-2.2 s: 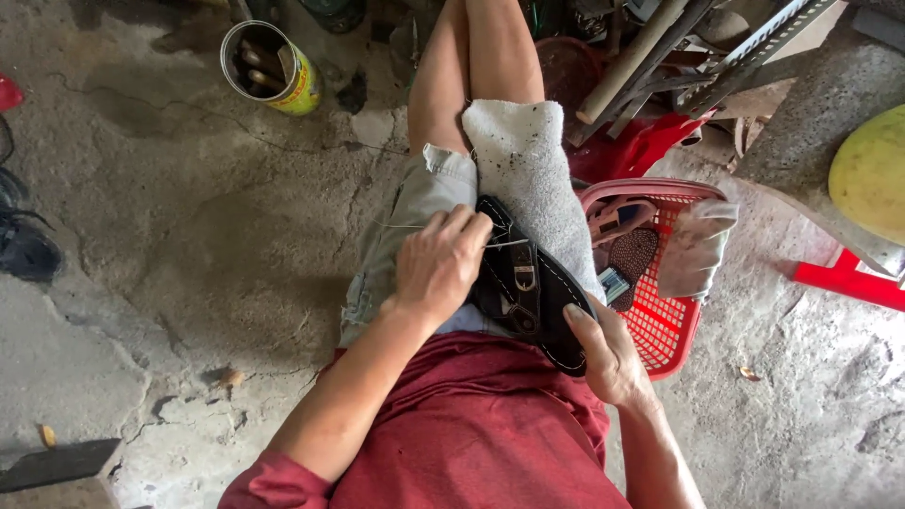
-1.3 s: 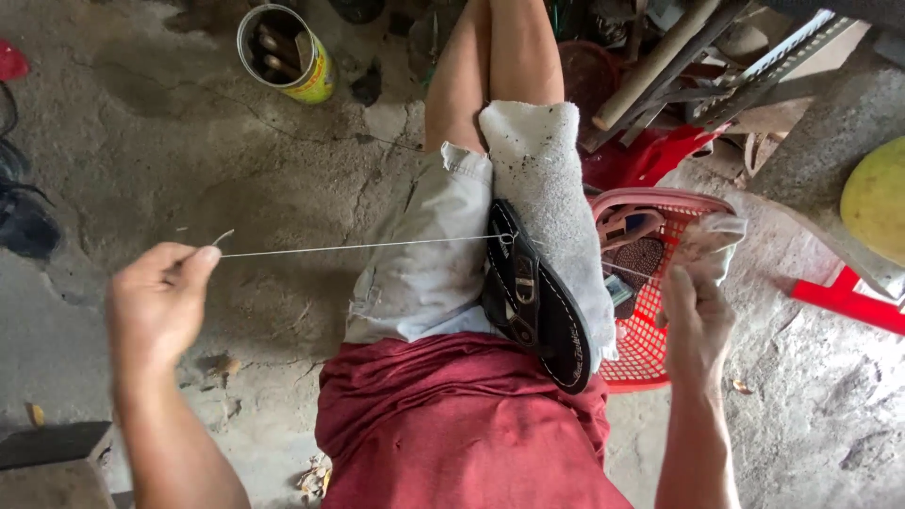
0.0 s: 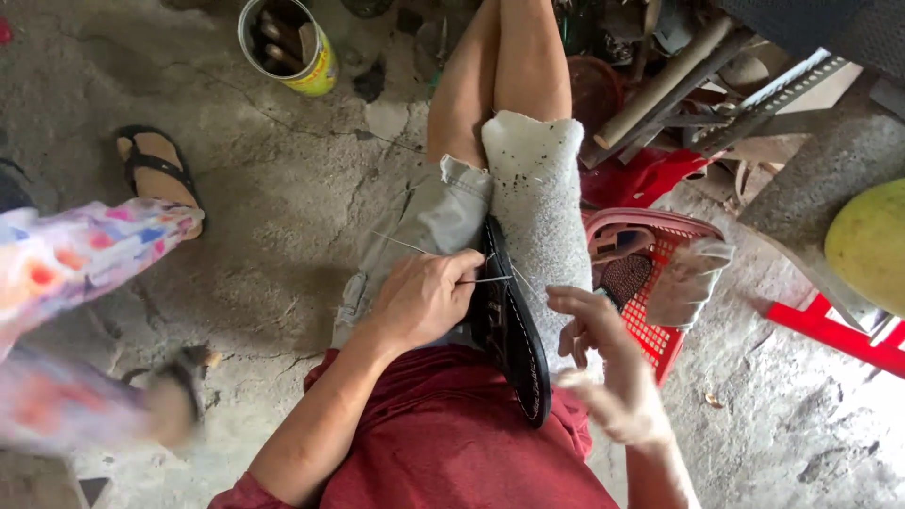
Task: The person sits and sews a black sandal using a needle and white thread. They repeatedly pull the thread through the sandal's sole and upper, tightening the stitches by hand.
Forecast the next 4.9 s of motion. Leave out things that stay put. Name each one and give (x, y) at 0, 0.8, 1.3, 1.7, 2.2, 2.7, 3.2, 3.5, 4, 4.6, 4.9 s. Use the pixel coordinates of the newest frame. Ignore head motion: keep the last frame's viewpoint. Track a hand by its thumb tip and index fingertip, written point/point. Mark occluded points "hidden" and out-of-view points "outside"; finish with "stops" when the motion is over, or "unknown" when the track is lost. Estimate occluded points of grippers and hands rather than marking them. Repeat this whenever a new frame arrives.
black sandal: (515, 317) (514, 300) (564, 303) (560, 303) (560, 303) (579, 327) (552, 386) (543, 399) (520, 390) (528, 351) (531, 351)
metal sewing needle (awl): (485, 280) (492, 283) (509, 269) (525, 271) (525, 271) (516, 277) (490, 302) (479, 300) hidden hidden hidden
white thread: (417, 249) (411, 245) (449, 254) (449, 254) (449, 254) (449, 254) (528, 314) (516, 315) (554, 292) (510, 281) (513, 287)
left hand: (466, 277)/(479, 264) (468, 276)/(466, 284) (470, 300)/(497, 272) (487, 297)/(516, 278) (484, 299)/(520, 274) (477, 296)/(509, 282) (448, 314)/(481, 305) (451, 313)/(472, 303) (461, 302)/(476, 301) (473, 285)/(474, 288) (486, 306)/(475, 291)
right hand: (551, 376)/(552, 301) (521, 385)/(531, 343) (619, 326)/(620, 313) (612, 325)/(612, 315) (610, 326)/(610, 314) (569, 359)/(585, 330) (493, 417)/(530, 368) (491, 420)/(510, 371) (668, 308)/(676, 303) (574, 342)/(548, 347) (531, 306)/(525, 289)

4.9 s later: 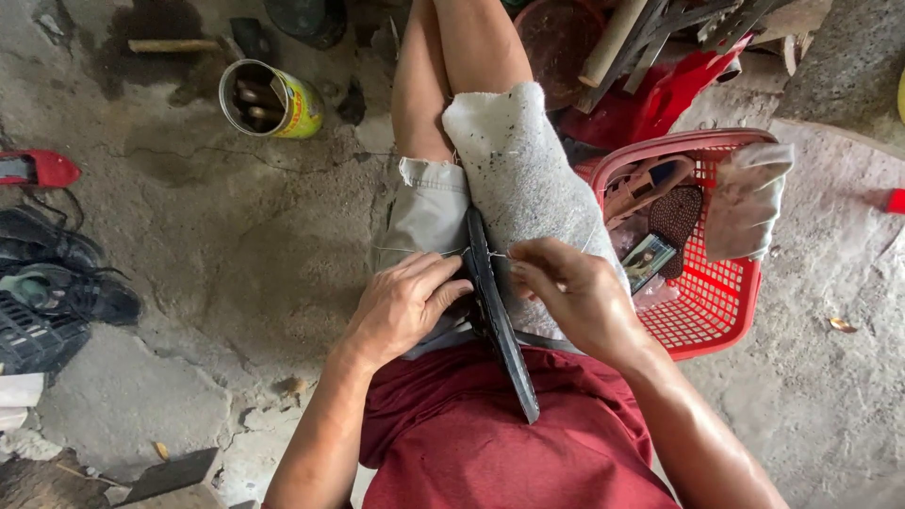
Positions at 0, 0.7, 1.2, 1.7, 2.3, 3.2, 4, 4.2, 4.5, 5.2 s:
black sandal: (496, 311) (500, 295) (494, 293) (494, 293) (524, 275) (546, 266) (489, 292) stops
metal sewing needle (awl): hidden (458, 268) (438, 265) (452, 246) (480, 239) (518, 237) (492, 241) (485, 242) (475, 243) (498, 240)
white thread: (498, 256) (496, 253) (431, 252) (458, 241) (378, 246) (385, 244) (336, 270) (512, 245) (371, 255) (378, 240)
left hand: (469, 280)/(462, 269) (476, 290)/(443, 282) (424, 285)/(404, 310) (449, 249)/(454, 226) (480, 254)/(471, 257) (489, 235)/(505, 213) (205, 292)/(206, 289) (300, 273)/(292, 254) (463, 251)/(466, 231) (481, 252)/(493, 245)
right hand: (520, 270)/(513, 254) (522, 273)/(512, 210) (564, 309)/(539, 301) (519, 388)/(544, 286) (582, 308)/(556, 278) (590, 279)/(594, 270) (573, 320)/(556, 300) (671, 248)/(685, 212) (512, 243)/(504, 212) (619, 200)/(622, 237)

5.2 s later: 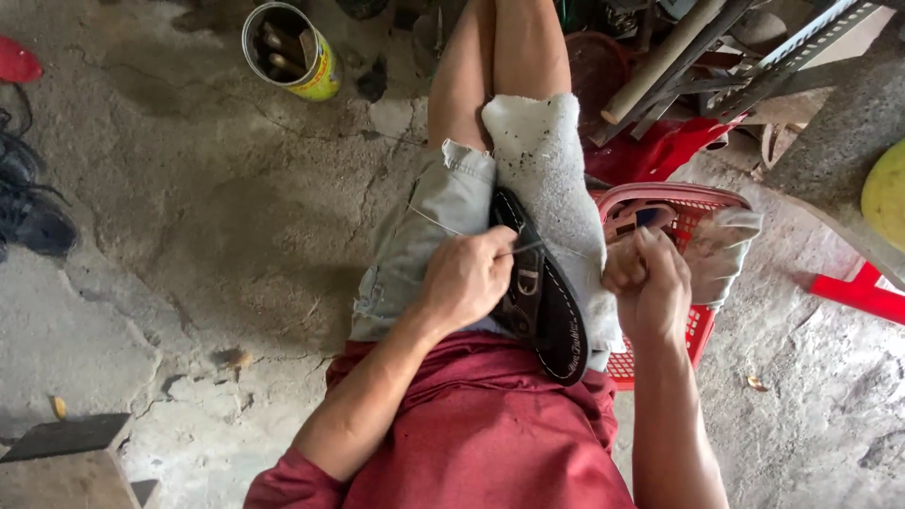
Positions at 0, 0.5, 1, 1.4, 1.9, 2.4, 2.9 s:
black sandal: (539, 286) (577, 286) (591, 281) (590, 279) (584, 274) (600, 323) (590, 354)
metal sewing needle (awl): (525, 247) (514, 228) (560, 259) (560, 256) (553, 249) (514, 268) (507, 274)
white thread: (441, 225) (591, 237) stops
left hand: (507, 257)/(517, 251) (488, 268)/(504, 238) (530, 288)/(551, 268) (536, 280)/(559, 260) (531, 275)/(555, 253) (470, 285)/(504, 268) (470, 289)/(498, 279)
right hand: (647, 231)/(643, 266) (623, 303)/(617, 280) (636, 283)/(632, 266) (635, 282)/(632, 266) (639, 280)/(630, 264) (551, 386)/(600, 322) (533, 405)/(549, 352)

